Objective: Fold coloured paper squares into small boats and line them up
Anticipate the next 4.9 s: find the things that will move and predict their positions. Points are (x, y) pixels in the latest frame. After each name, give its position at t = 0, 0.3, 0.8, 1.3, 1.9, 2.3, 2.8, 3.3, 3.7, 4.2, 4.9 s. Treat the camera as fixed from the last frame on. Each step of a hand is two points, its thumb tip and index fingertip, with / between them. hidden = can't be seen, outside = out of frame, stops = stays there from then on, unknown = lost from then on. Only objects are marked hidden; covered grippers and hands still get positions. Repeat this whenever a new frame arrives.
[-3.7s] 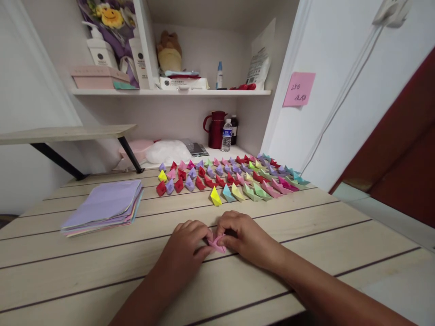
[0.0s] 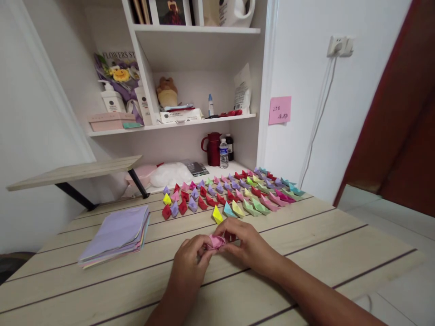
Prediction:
pink origami paper boat: (217, 242) (216, 243) (221, 247) (220, 249) (221, 253) (220, 251) (221, 250) (220, 248) (223, 248) (224, 250) (226, 254)
left hand: (210, 251)/(212, 248) (212, 254)/(214, 251) (214, 257)/(216, 256) (212, 258)/(216, 258) (213, 258)/(219, 260) (213, 258)/(217, 258) (216, 254)/(218, 260) (218, 256)/(220, 256) (219, 256)/(220, 255) (218, 258)/(222, 257) (218, 262)/(221, 246)
right hand: (219, 247)/(218, 243) (220, 247)/(217, 249) (225, 255)/(223, 249) (228, 253)/(229, 249) (225, 260)/(225, 257) (220, 255)/(222, 257) (224, 257)/(230, 254) (224, 253)/(231, 250) (222, 249)/(224, 249) (227, 257)/(224, 250) (224, 253)/(229, 252)

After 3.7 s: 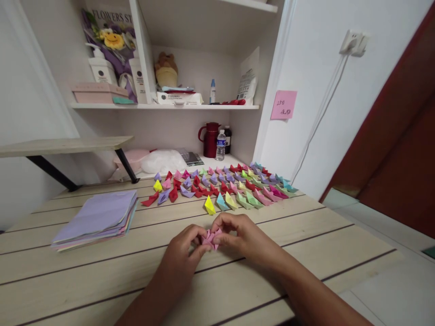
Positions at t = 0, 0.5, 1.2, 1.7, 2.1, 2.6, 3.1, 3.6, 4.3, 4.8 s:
pink origami paper boat: (212, 238) (213, 240) (215, 244) (217, 246) (216, 243) (215, 238) (233, 297) (232, 300) stops
left hand: (207, 246)/(208, 245) (207, 248)/(210, 246) (206, 251)/(210, 236) (207, 252)/(210, 256) (214, 251)/(210, 255) (208, 243)/(204, 251) (223, 311)/(228, 323) (226, 321)/outside outside/(235, 321) (227, 324)/(239, 312)
right hand: (212, 239)/(214, 239) (216, 247)/(214, 240) (214, 244)/(219, 242) (216, 247)/(220, 245) (214, 240)/(221, 246) (214, 258)/(216, 245) outside/(230, 289) (244, 325)/(234, 292) (243, 318)/(240, 304) (244, 323)/(239, 321)

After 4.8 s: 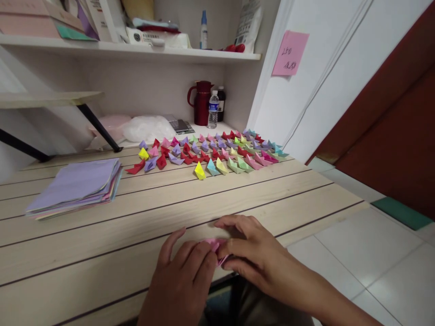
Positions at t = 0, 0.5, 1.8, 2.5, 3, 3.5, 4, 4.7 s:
pink origami paper boat: (217, 250) (219, 252) (215, 252) (218, 251) (224, 257) (229, 256) (231, 250) (226, 234)
left hand: (211, 267)/(223, 257) (213, 275)/(223, 262) (211, 259)/(214, 245) (212, 265)/(218, 265) (212, 264)/(221, 258) (215, 262)/(220, 260) (214, 260)/(219, 259) (210, 242)/(200, 226)
right hand: (227, 264)/(223, 263) (223, 260)/(223, 255) (225, 259)/(219, 261) (225, 258)/(221, 225) (227, 264)/(239, 259) (228, 260)/(219, 233) (219, 261)/(216, 238) (234, 233)/(236, 235)

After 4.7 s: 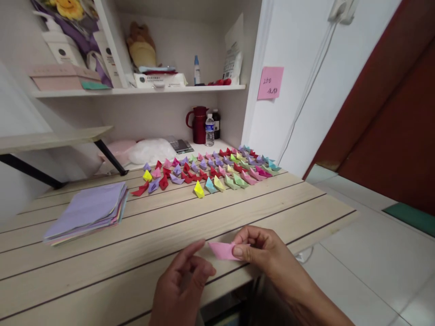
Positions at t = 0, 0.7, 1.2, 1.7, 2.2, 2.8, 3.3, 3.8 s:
pink origami paper boat: (224, 251) (220, 251) (221, 263) (203, 235) (203, 234) (208, 242) (207, 241) hidden
left hand: (209, 258)/(201, 244) (218, 245)/(227, 286) (221, 270)/(222, 273) (209, 245)/(212, 251) (207, 245)/(206, 245) (208, 250)/(208, 263) unknown
right hand: (230, 249)/(233, 251) (227, 251)/(230, 253) (225, 259)/(225, 270) (216, 229)/(205, 226) (199, 244)/(206, 249) (204, 242)/(192, 252) (205, 241)/(196, 257) (205, 210)/(198, 214)

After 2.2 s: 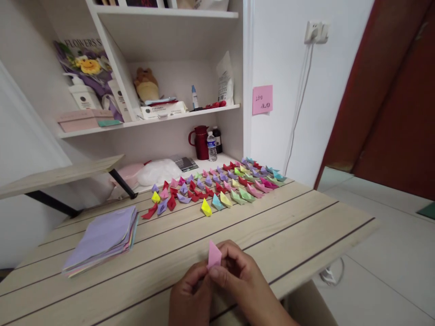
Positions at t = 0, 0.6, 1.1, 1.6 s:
pink origami paper boat: (214, 256) (220, 265) (218, 264) hidden
left hand: (219, 269)/(218, 269) (221, 275)/(222, 289) unknown
right hand: (210, 268)/(218, 273) (215, 265)/(204, 277) (216, 264)/(209, 282) (213, 230)/(208, 234)

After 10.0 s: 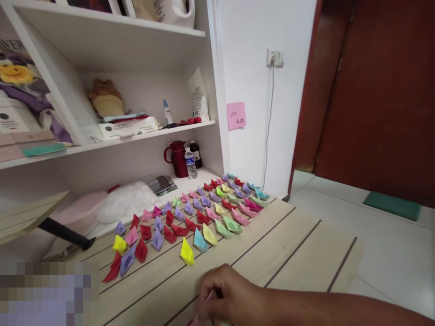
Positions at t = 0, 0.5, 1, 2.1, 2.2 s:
pink origami paper boat: (203, 310) outside outside outside outside
right hand: outside/(199, 322) outside outside outside outside

